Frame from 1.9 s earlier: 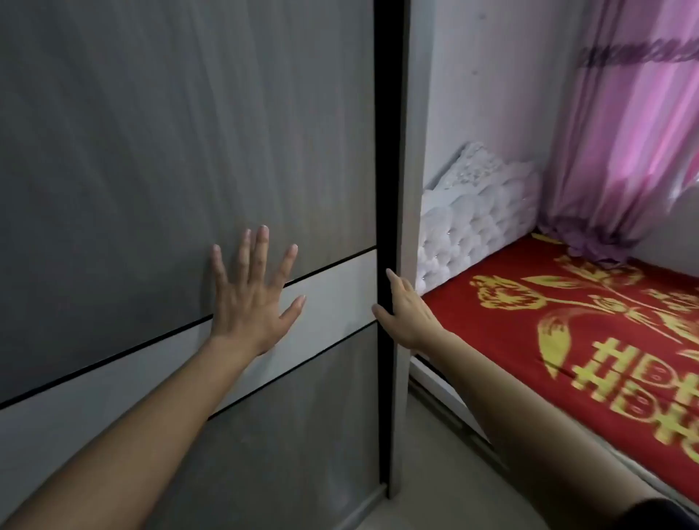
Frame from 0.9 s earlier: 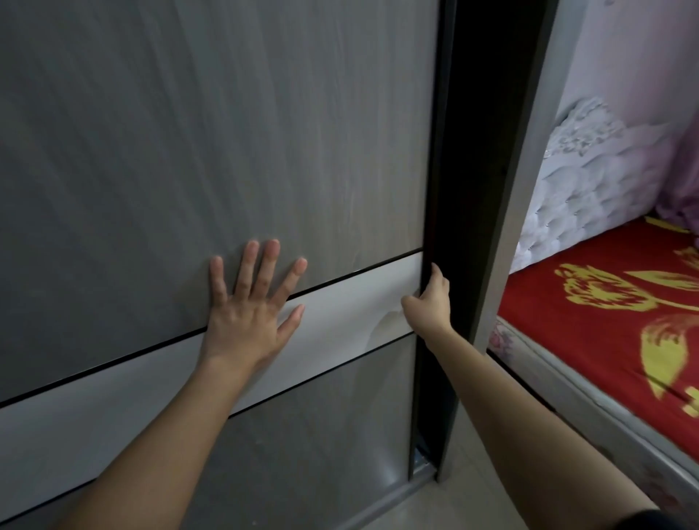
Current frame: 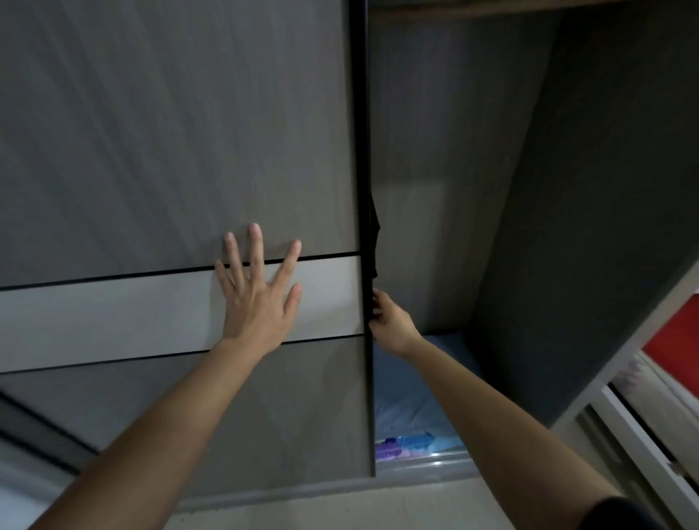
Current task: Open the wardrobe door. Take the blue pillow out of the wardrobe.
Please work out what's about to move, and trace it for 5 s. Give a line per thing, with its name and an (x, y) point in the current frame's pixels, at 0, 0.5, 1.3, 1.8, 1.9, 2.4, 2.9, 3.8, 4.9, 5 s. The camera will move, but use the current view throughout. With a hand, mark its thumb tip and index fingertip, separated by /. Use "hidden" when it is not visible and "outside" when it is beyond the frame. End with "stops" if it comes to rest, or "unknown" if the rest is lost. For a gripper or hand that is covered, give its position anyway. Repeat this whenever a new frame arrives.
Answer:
grey sliding wardrobe door: (169, 279) (130, 282) (303, 362) hidden hidden hidden hidden hidden hidden hidden
blue pillow: (413, 396) (413, 396) (413, 396) (413, 396) (413, 396) (404, 385) (409, 378) (428, 382) outside outside
left hand: (297, 283)/(292, 242) (279, 304)/(272, 262) (426, 323)/(417, 299) (411, 373)/(405, 355) (408, 386)/(401, 368) (396, 415)/(398, 392) (395, 383)/(399, 369) (411, 359)/(417, 348) outside outside
right hand: (377, 323)/(372, 292) (342, 328)/(330, 301) (496, 333)/(492, 311) (449, 364)/(448, 348) (443, 376)/(444, 360) (438, 425)/(431, 393) (433, 393)/(429, 364) (454, 376)/(445, 355) outside outside

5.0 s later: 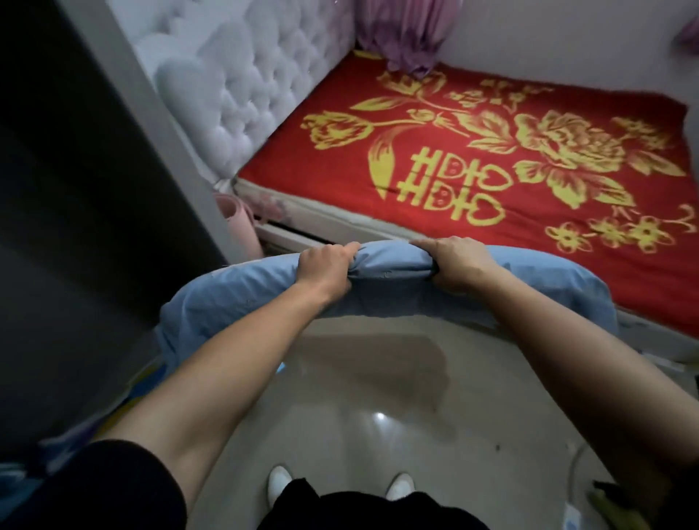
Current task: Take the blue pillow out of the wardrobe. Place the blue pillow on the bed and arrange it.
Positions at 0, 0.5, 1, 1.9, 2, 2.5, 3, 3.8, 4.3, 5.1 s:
blue pillow: (388, 280) (402, 171) (378, 100) (344, 108) (339, 123) (345, 145) (348, 150) (330, 104) (329, 116) (326, 119)
left hand: (339, 275)/(356, 255) (356, 157)/(374, 135) (343, 82)/(358, 63) (323, 111)/(330, 93) (326, 134)/(334, 115) (338, 146)/(336, 144) (339, 126)/(338, 130) (307, 74)/(305, 81) (310, 114)/(309, 110) (300, 118)/(287, 110)
right hand: (432, 271)/(404, 240) (441, 147)/(420, 125) (409, 84)/(396, 58) (367, 104)/(360, 92) (368, 126)/(362, 116) (346, 160)/(366, 163) (347, 153)/(372, 164) (333, 104)/(344, 106) (329, 119)/(354, 122) (321, 132)/(338, 127)

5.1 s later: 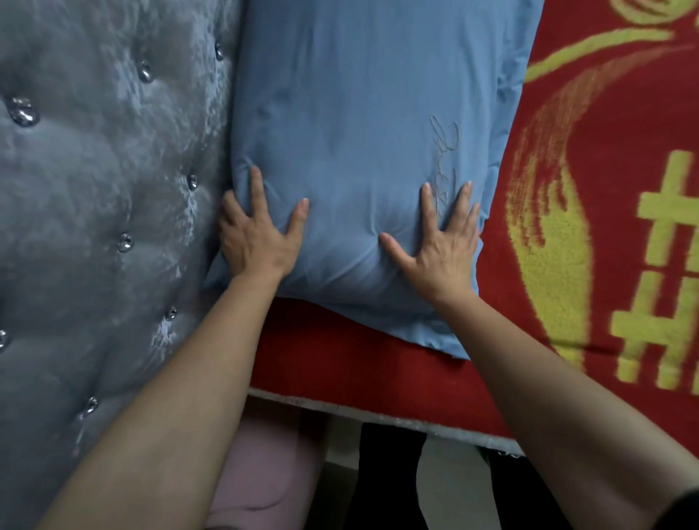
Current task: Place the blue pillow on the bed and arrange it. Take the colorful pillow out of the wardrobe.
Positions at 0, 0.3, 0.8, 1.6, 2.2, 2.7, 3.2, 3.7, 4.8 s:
blue pillow: (371, 137) (366, 140) (423, 208) stops
left hand: (304, 204)/(250, 172) (294, 220)/(252, 195) (336, 271)/(284, 214) unknown
right hand: (385, 236)/(427, 189) (386, 245)/(421, 200) (503, 278)/(533, 192) unknown

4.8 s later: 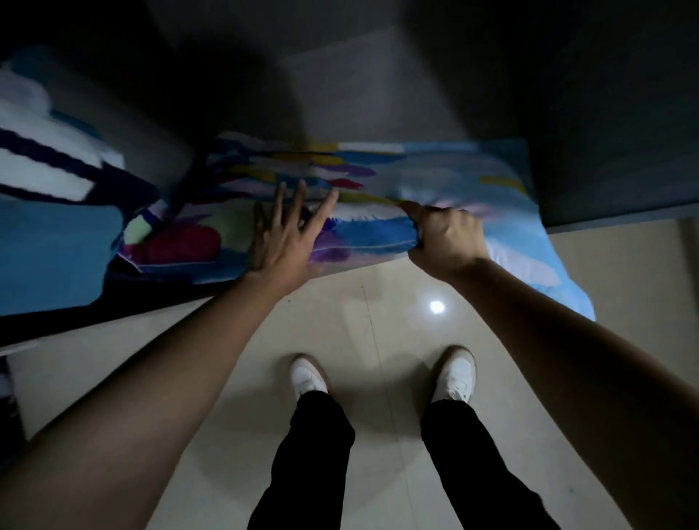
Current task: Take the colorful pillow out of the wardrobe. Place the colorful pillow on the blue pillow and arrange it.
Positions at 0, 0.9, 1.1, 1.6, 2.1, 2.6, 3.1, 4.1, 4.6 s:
colorful feather-print pillow: (360, 213) (660, 315) outside hidden hidden hidden hidden outside outside

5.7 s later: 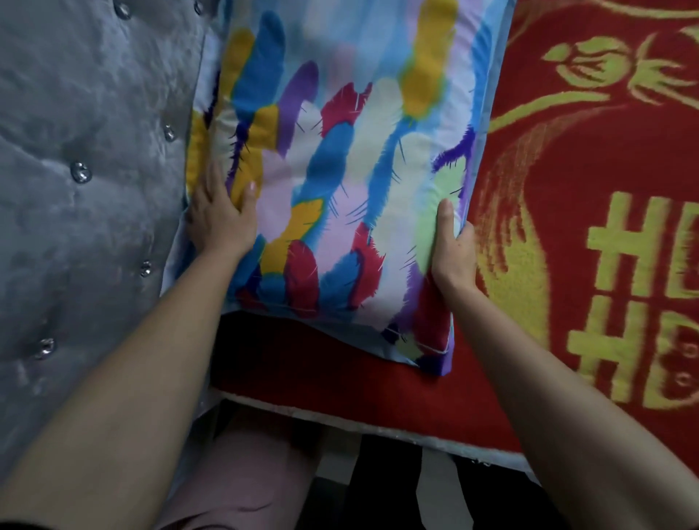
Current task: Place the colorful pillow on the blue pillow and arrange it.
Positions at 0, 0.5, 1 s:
colorful feather-print pillow: (339, 148) (342, 161) (340, 166)
left hand: (250, 186)/(210, 165) (255, 207)/(223, 191) (306, 225)/(271, 200)
right hand: (446, 203)/(453, 223) (435, 230)/(455, 253) (372, 242)/(407, 203)

